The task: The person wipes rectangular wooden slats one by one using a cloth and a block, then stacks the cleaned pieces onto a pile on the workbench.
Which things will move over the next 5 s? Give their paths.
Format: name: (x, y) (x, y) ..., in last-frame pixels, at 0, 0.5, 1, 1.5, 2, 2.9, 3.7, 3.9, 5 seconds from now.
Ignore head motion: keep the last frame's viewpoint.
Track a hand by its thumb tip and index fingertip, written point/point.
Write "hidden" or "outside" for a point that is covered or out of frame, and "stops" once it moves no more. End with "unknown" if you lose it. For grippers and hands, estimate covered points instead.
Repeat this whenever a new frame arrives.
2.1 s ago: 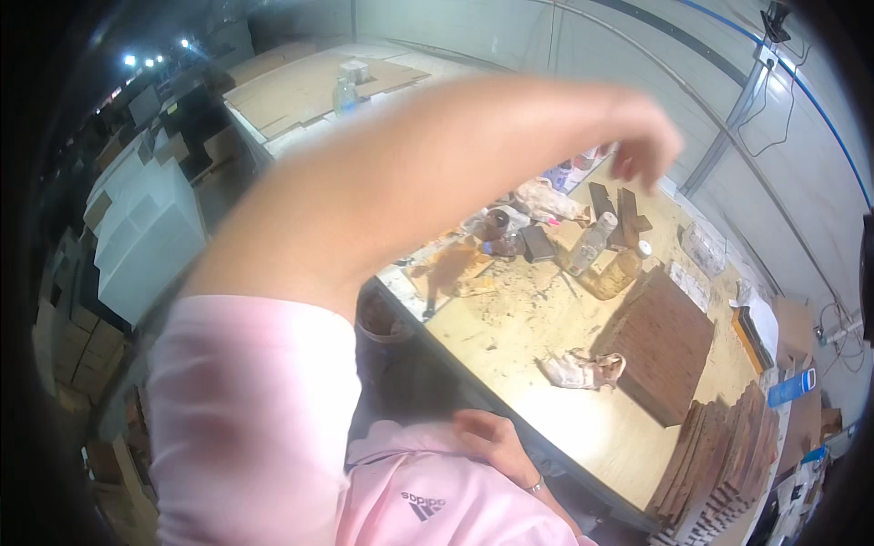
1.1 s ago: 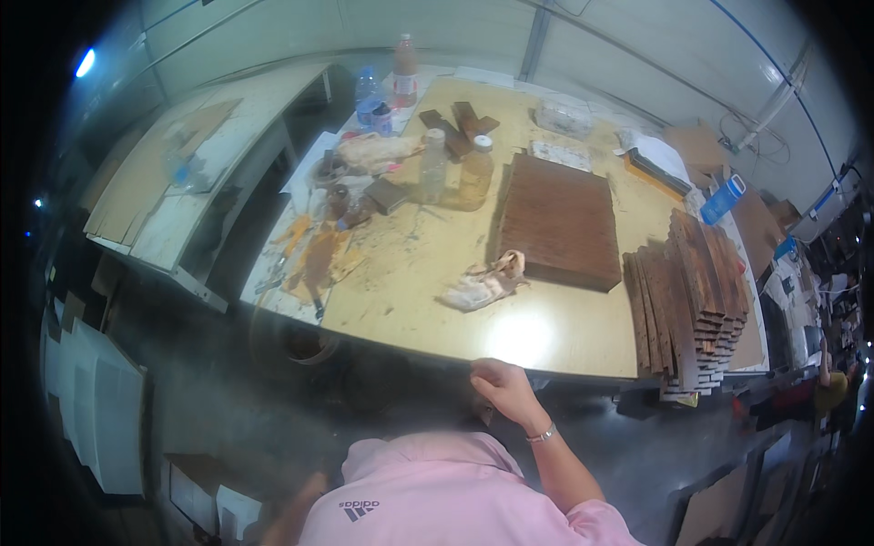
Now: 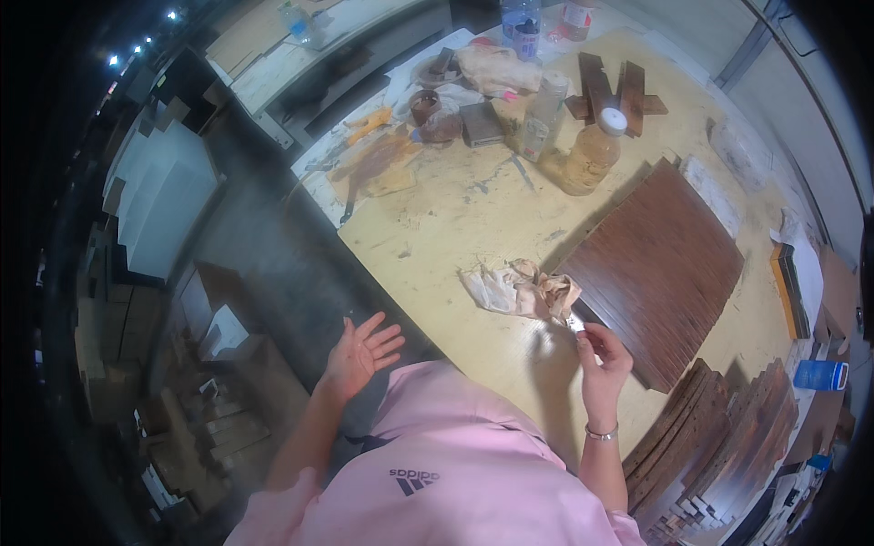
stained cream cloth: (522, 289) (522, 289) (522, 289) (522, 289) (522, 289) (519, 299) (490, 283) (477, 273) (490, 281)
left hand: (345, 316)/(381, 315) (389, 378)/(390, 380) (408, 410)/(421, 392) outside outside (503, 316)/(507, 302) (463, 276)/(466, 251) (441, 283)/(443, 263) (447, 288)/(446, 266)
right hand: (582, 340)/(584, 325) (603, 336)/(606, 324) (609, 341)/(615, 329) (600, 334)/(605, 324) (586, 337)/(591, 327) (611, 357)/(624, 340) (536, 319)/(542, 283) (498, 326)/(501, 299) outside/(407, 483)

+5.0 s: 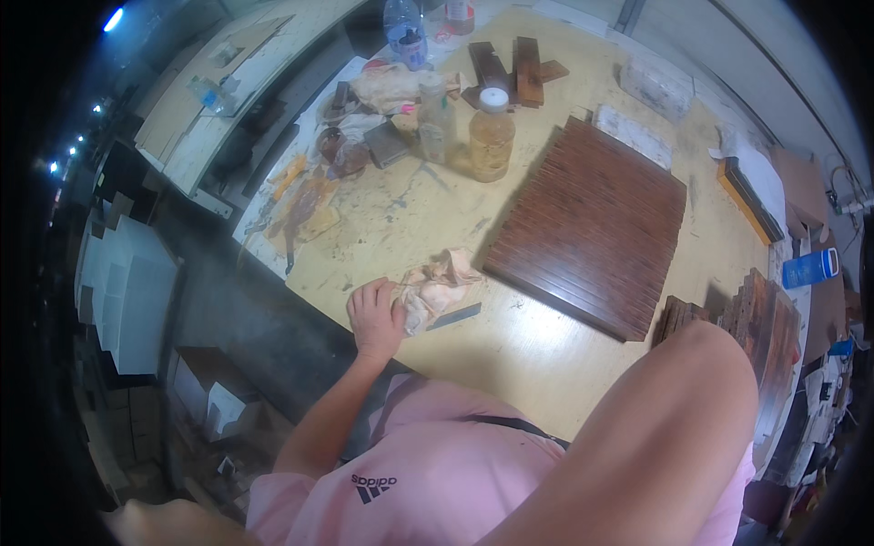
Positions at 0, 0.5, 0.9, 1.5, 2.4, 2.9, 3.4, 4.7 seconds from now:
right hand: (349, 542)/(351, 482) (363, 540)/(362, 489) (367, 529)/(357, 486) (368, 529)/(351, 499) (406, 524)/(375, 519) (429, 514)/(390, 523) (415, 500)/(371, 522) (447, 292)/(438, 294)

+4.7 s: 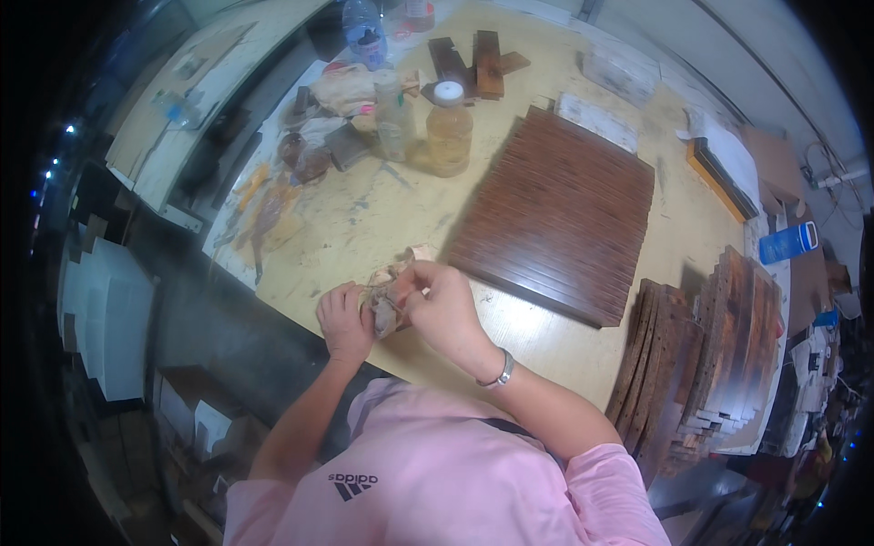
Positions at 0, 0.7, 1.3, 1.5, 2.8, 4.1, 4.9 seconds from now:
stained cream cloth: (389, 296) (389, 296) (389, 296) (407, 287) (461, 297) (446, 277) (408, 298)
dark brown wooden slat: (526, 295) (526, 295) (526, 295) (526, 295) (483, 301) (475, 223) (467, 255)
left hand: (365, 308)/(360, 288) (666, 333)/(660, 328) (407, 240)/(413, 227) (394, 296)/(398, 276) (475, 357)/(492, 336) (434, 314)/(450, 292) (333, 275)/(332, 264)
right hand: (411, 290)/(403, 293) (315, 394)/(309, 395) (394, 370)/(381, 363) (486, 343)/(480, 330) (520, 326)/(526, 324) (486, 259)/(491, 268) (478, 295)/(484, 285)

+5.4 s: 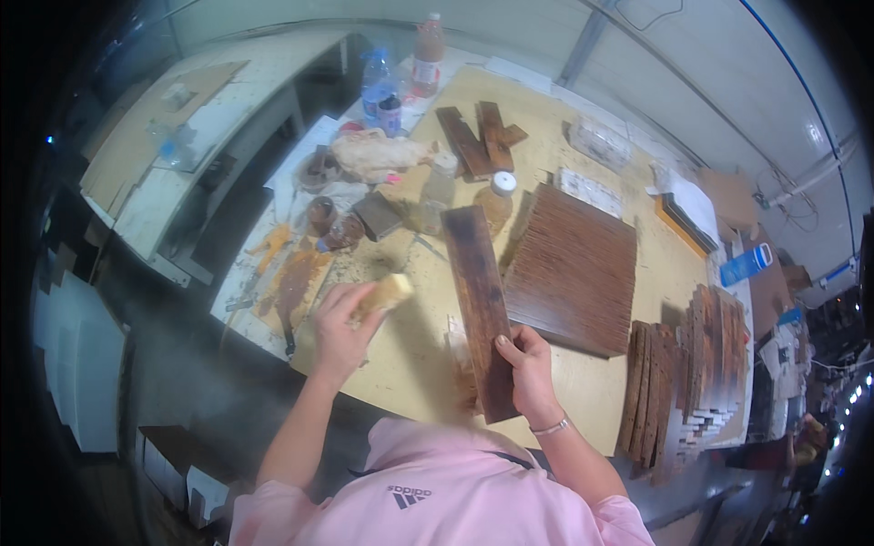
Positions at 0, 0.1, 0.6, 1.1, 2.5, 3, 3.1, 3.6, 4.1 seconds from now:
stained cream cloth: (460, 358) (460, 358) (460, 358) (460, 358) (460, 358) (472, 353) (489, 363) (512, 371) (564, 341)
dark brown wooden slat: (483, 311) (481, 308) (515, 273) (484, 325) (508, 355) (553, 296) (559, 300) (586, 308) (547, 322)
small yellow block: (382, 296) (426, 294) (477, 369) (426, 275) (293, 283) stops
left hand: (379, 315)/(372, 286) (416, 314)/(415, 283) (458, 384)/(470, 358) (415, 288)/(416, 265) (293, 292)/(277, 276) (491, 396)/(500, 372) (483, 369)/(495, 348) (484, 390)/(509, 375) (544, 375)/(576, 355)
right hand: (497, 337)/(501, 342) (495, 332)/(499, 337) (524, 294)/(528, 299) (504, 350)/(510, 352) (519, 361)/(509, 376) (559, 324)/(561, 320) (563, 325)/(567, 320) (591, 321)/(593, 321) (567, 352)/(565, 349)

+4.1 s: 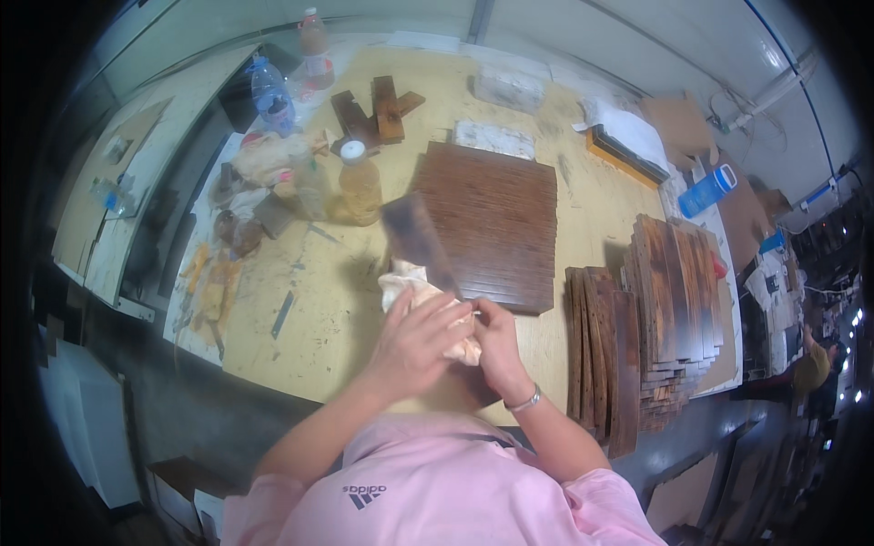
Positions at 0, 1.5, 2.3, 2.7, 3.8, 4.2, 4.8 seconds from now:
stained cream cloth: (426, 303) (394, 214) (364, 279) (380, 291) (456, 346) (408, 266) (368, 201)
dark brown wooden slat: (440, 284) (439, 326) (621, 346) (619, 340) (621, 349) stops
dark brown wooden slat: (489, 304) (489, 304) (489, 304) (489, 304) (433, 324) (433, 309) (408, 306)
left hand: (432, 343)/(459, 316) (409, 260)/(400, 225) (361, 289)/(363, 280) (374, 301)/(378, 296) (430, 355)/(444, 326) (385, 286)/(397, 255) (353, 230)/(352, 194)
right hand: (467, 313)/(464, 311) (443, 313)/(397, 325) (610, 386)/(642, 373) (610, 385)/(640, 366) (465, 336)/(472, 342) (455, 332)/(451, 338) (446, 322)/(399, 344)

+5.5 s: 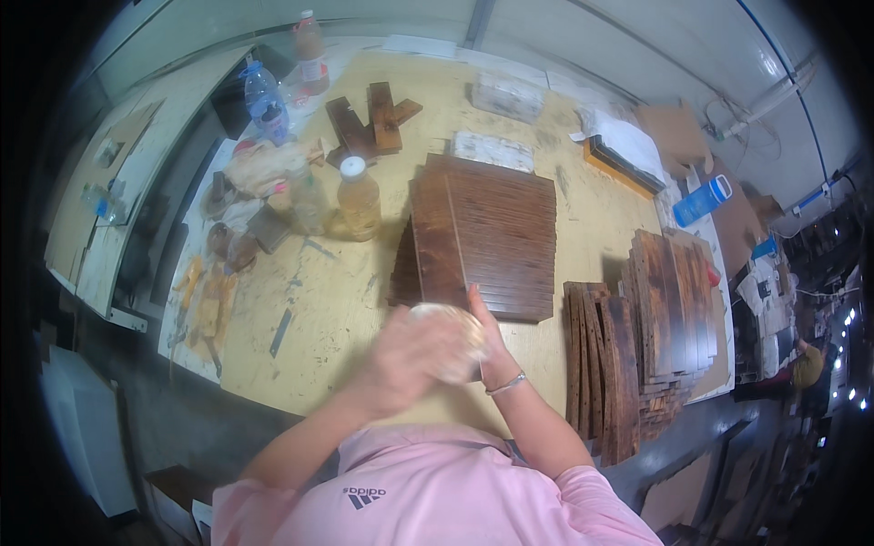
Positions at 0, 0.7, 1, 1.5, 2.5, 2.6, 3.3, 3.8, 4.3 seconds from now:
stained cream cloth: (448, 339) (387, 303) (377, 310) (362, 321) stops
dark brown wooden slat: (441, 270) (435, 301) (410, 320) (406, 321) (400, 330) (401, 330) (417, 268) (455, 264) (437, 286)
small yellow block: (208, 317) (208, 317) (208, 317) (211, 316) (354, 261) (404, 316) (462, 365) (412, 346) (427, 347)
left hand: (422, 364)/(448, 339) (370, 314)/(369, 285) (382, 310)/(380, 289) (213, 327)/(200, 319) (357, 289)/(352, 260) (387, 324)/(388, 296) (436, 380)/(447, 353) (402, 374)/(399, 341) (405, 355)/(413, 326)
right hand: (472, 290)/(432, 306) (475, 318)/(428, 333) (463, 325)/(414, 352) (457, 325)/(416, 348) (433, 339)/(395, 355) (434, 338)/(396, 354) (451, 286)/(414, 294) (453, 288)/(449, 259) (446, 310)/(433, 281)

